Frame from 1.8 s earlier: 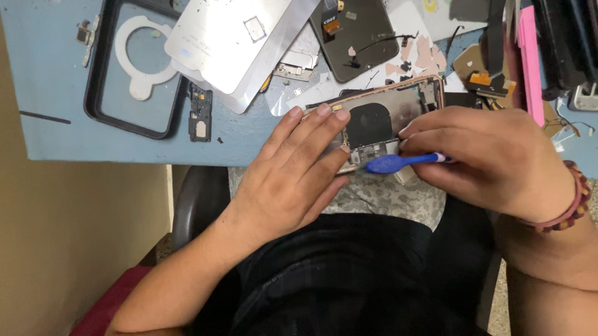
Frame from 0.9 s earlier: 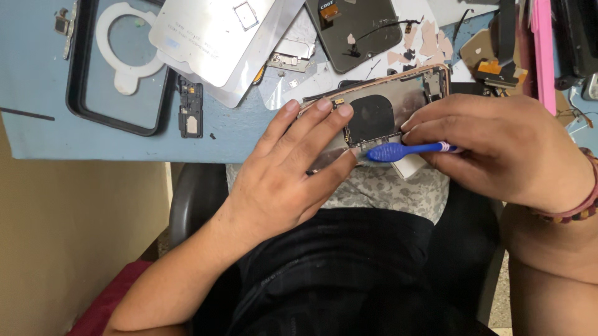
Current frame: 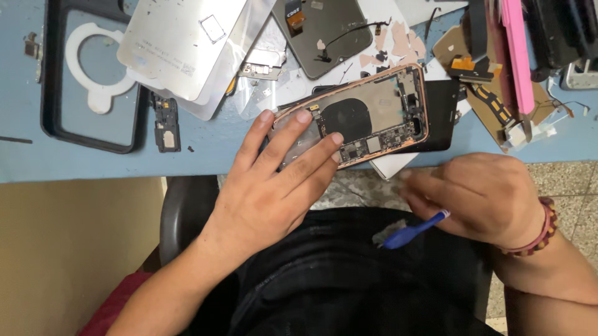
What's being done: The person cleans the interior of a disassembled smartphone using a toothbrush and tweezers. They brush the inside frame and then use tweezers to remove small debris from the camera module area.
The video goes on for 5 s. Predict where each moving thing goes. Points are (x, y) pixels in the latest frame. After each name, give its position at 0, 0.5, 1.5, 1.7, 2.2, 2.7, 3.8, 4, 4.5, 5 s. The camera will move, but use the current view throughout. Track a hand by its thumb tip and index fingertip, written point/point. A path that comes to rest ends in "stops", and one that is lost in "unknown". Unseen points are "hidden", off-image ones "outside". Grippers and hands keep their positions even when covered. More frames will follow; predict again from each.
blue and pink toothbrush: (435, 219) (422, 190) (405, 150) (402, 147) (392, 130) (396, 121) (530, 198) (552, 164) (527, 118) (521, 65)
rose gold phone housing: (349, 119) (347, 118) (342, 121) (342, 122) (340, 125) (342, 128) (343, 134) (343, 134) (343, 134) (346, 128)
phone logic board: (364, 147) (364, 147) (362, 142) (365, 139) (355, 146) (355, 141) (406, 256) (405, 208) (406, 179) (380, 148)
left hand: (322, 179)/(329, 167) (325, 175)/(329, 158) (319, 177)/(326, 162) (317, 180)/(325, 159) (316, 184)/(326, 156) (318, 186)/(321, 160) (360, 249)/(392, 228) (381, 210)/(396, 197) (381, 189)/(397, 169) (358, 189)/(360, 165)
right hand: (405, 191)/(413, 178) (398, 178)/(399, 133) (394, 151)/(383, 122) (396, 155)/(385, 123) (388, 150)/(388, 124) (387, 152)/(390, 128) (425, 219)/(426, 202) (477, 189)/(454, 167) (432, 143)/(433, 123) (444, 90)/(439, 76)

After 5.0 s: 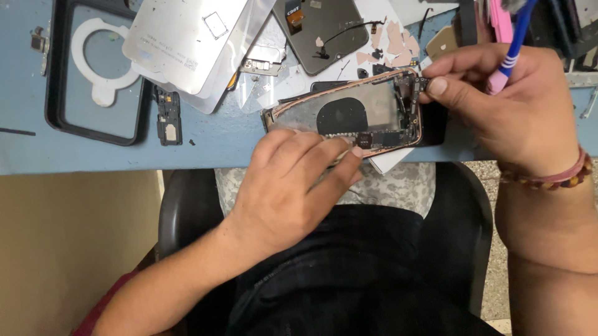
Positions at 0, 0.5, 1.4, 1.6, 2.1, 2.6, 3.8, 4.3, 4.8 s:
blue and pink toothbrush: (511, 58) (494, 41) (481, 48) (476, 64) (460, 70) (461, 107) (422, 171) (419, 163) (417, 165)
phone logic board: (376, 140) (370, 139) (366, 141) (366, 142) (365, 142) (362, 143) (365, 141) (367, 142) (372, 141)
left hand: (354, 180)/(356, 155) (328, 183)/(323, 154) (324, 172)/(318, 149) (324, 172)/(318, 151) (325, 171)/(320, 148) (313, 169)/(324, 150) (315, 174)/(330, 148) (330, 175)/(340, 149) (349, 176)/(352, 153)
right hand: (437, 83)/(432, 70) (429, 75)/(424, 65) (421, 79)/(414, 71) (417, 87)/(417, 72) (406, 105)/(417, 78) (410, 127)/(415, 102) (391, 159)/(391, 119) (387, 167)/(399, 107) (384, 160)/(397, 110)

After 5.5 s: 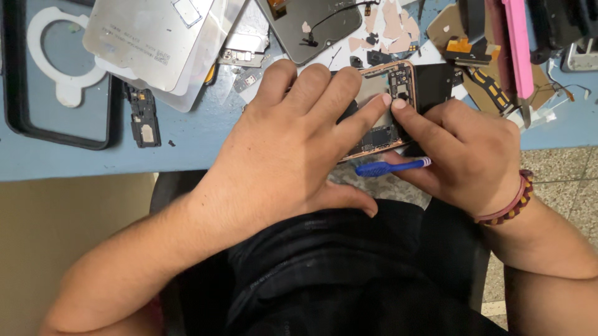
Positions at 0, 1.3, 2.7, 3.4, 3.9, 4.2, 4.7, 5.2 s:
blue and pink toothbrush: (418, 164) (416, 171) (417, 171) (417, 171) (414, 173) (415, 173) (440, 185) (436, 204)
rose gold phone housing: (346, 117) (364, 118) (371, 126) (363, 122) (368, 125) (360, 123) (355, 121) (338, 113)
left hand: (371, 215)/(378, 90) (344, 178)/(387, 81) (358, 172)/(372, 87) (360, 169)/(389, 79) (358, 174)/(387, 77) (354, 165)/(388, 82) (361, 160)/(386, 83) (340, 180)/(349, 125)
right hand: (383, 159)/(396, 105) (379, 156)/(398, 107) (378, 155)/(396, 104) (380, 154)/(397, 104) (378, 154)/(397, 108) (380, 156)/(397, 106) (396, 161)/(409, 123) (402, 163)/(411, 151)

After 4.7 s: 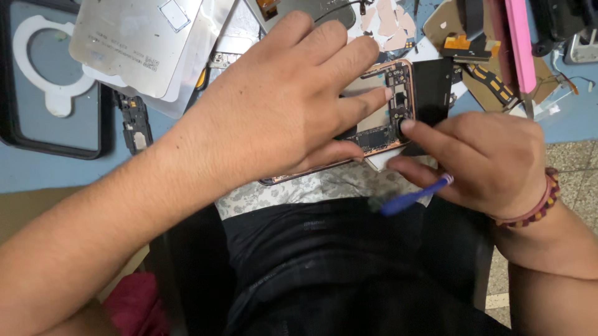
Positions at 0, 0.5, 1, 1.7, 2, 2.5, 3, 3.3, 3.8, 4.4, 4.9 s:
blue and pink toothbrush: (439, 185) (436, 205) (430, 189) (428, 189) (427, 188) (423, 183) stops
rose gold phone housing: (350, 123) (333, 116) (327, 119) (330, 119) (332, 118) (329, 117) (351, 106) (364, 99) (368, 88) (367, 87) (382, 119)
left hand: (358, 163)/(381, 84) (337, 184)/(344, 128) (329, 170)/(343, 136) (320, 171)/(352, 134) (324, 177)/(359, 145) (332, 176)/(349, 143) (355, 206)/(340, 166) (371, 206)/(367, 150) (361, 149)/(365, 130) (372, 180)/(371, 116) (361, 172)/(383, 85)
right hand: (394, 161)/(406, 123) (400, 163)/(409, 152) (399, 151)/(408, 137) (402, 150)/(406, 138) stops

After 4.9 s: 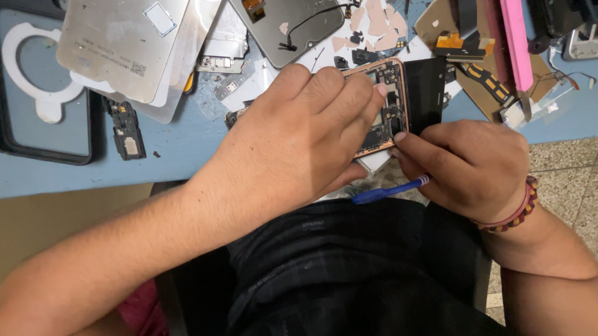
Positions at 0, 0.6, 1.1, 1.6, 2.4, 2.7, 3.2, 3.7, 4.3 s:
rose gold phone housing: (374, 119) (389, 116) (377, 117) (382, 119) (385, 121) (387, 123) (373, 117) (317, 124) (316, 124)
left hand: (354, 174)/(371, 85) (351, 181)/(361, 97) (361, 183)/(372, 89) (360, 183)/(354, 102) (358, 178)/(330, 122) (345, 141)/(321, 140) (348, 169)/(328, 128) (310, 180)/(315, 153) (306, 181)/(314, 156)

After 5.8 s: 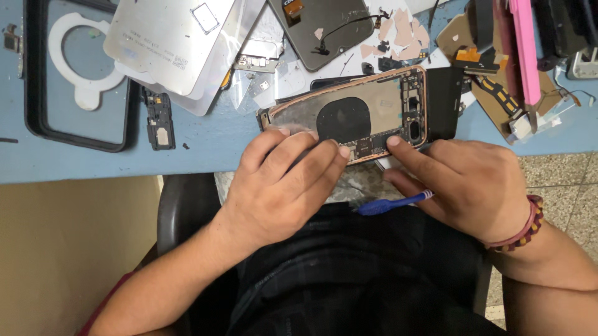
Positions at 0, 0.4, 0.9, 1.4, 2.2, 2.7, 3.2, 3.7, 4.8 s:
blue and pink toothbrush: (420, 197) (421, 193) (468, 178) (499, 117) (582, 36) (484, 134) (460, 153) (468, 128) (477, 28)
rose gold phone housing: (345, 119) (347, 118) (351, 122) (349, 123) (350, 120) (350, 119) (348, 119) (344, 118) (357, 115)
left hand: (328, 172)/(343, 150) (335, 173)/(345, 149) (339, 171)/(350, 156) (337, 174)/(348, 156) (340, 168)/(352, 152) (340, 169)/(352, 151) (338, 168)/(349, 152) (341, 173)/(346, 150) (390, 187)/(399, 101)
right hand: (391, 176)/(390, 140) (396, 178)/(398, 141) (440, 177)/(447, 142) (481, 131)/(495, 111) (567, 72)/(589, 41) (471, 136)/(472, 108) (428, 134)/(440, 114) (460, 133)/(472, 106) (488, 48)/(498, 33)

